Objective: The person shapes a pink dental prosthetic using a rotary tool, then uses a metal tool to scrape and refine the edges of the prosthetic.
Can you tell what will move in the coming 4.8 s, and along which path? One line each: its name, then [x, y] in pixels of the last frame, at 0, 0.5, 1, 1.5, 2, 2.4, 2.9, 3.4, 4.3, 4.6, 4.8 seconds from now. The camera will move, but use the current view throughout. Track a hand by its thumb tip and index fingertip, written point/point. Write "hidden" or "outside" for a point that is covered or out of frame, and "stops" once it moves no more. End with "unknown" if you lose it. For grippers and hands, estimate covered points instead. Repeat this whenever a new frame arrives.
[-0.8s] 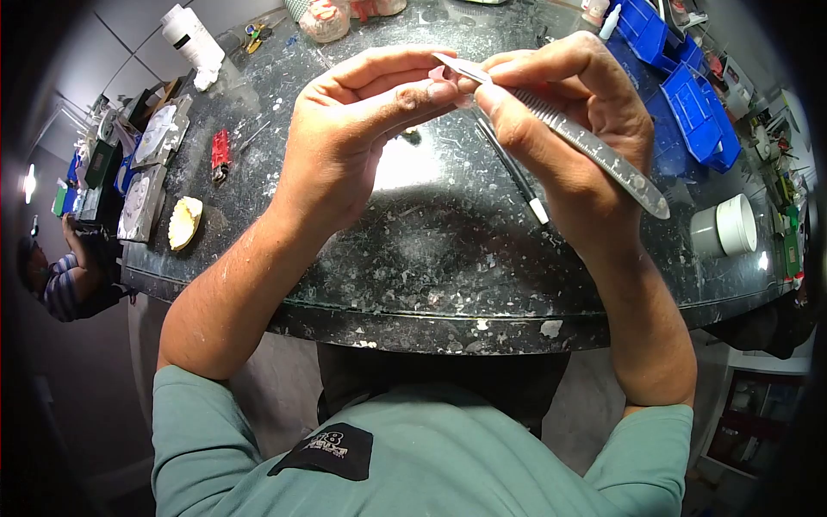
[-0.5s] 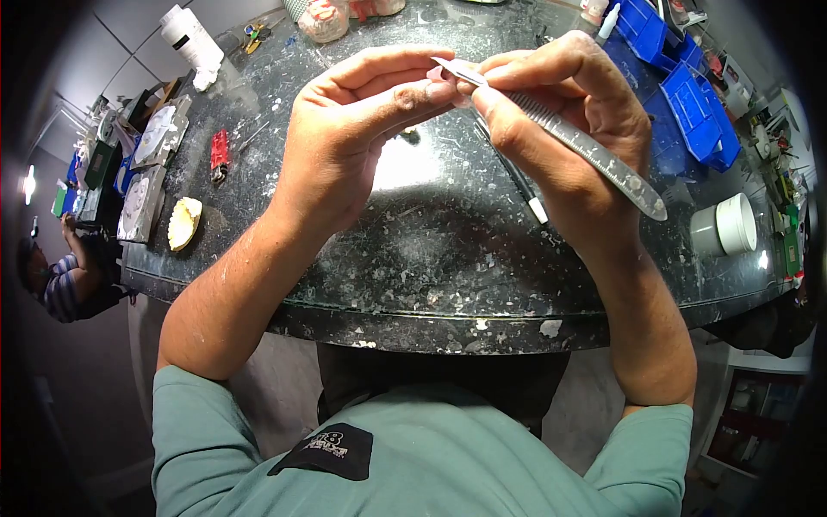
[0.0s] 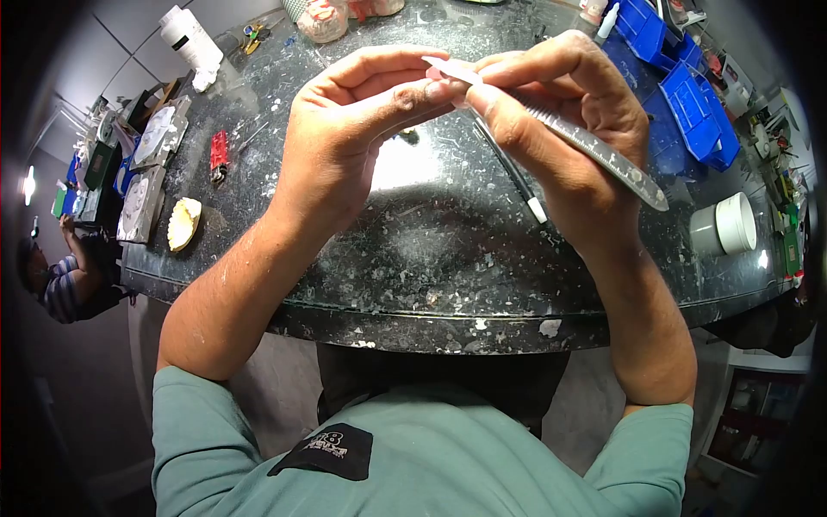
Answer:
pink dental prosthetic: [443, 79] [427, 72] [422, 75] [428, 76] [430, 76] [432, 81] [441, 70] [432, 63] [436, 57] stops
metal scalpel: [553, 123] [547, 143] [546, 146] [538, 136] [536, 136] [540, 137] [583, 121] [593, 110] [592, 114] [556, 124] [556, 124]
left hand: [431, 87]/[436, 55] [417, 89]/[415, 47] [417, 89]/[412, 55] [429, 92]/[420, 58] [426, 89]/[419, 55] [424, 94]/[422, 60] [417, 80]/[426, 45] [406, 73]/[418, 33] [404, 70]/[431, 44] [400, 69]/[425, 40] [406, 75]/[428, 40]
right hand: [490, 104]/[493, 85] [486, 113]/[487, 101] [475, 119]/[482, 108] [480, 109]/[492, 82] [486, 117]/[483, 90] [482, 121]/[481, 99] [507, 75]/[516, 29] [532, 59]/[512, 44] [544, 59]/[512, 27] [491, 95]/[496, 70] [496, 104]/[496, 76]

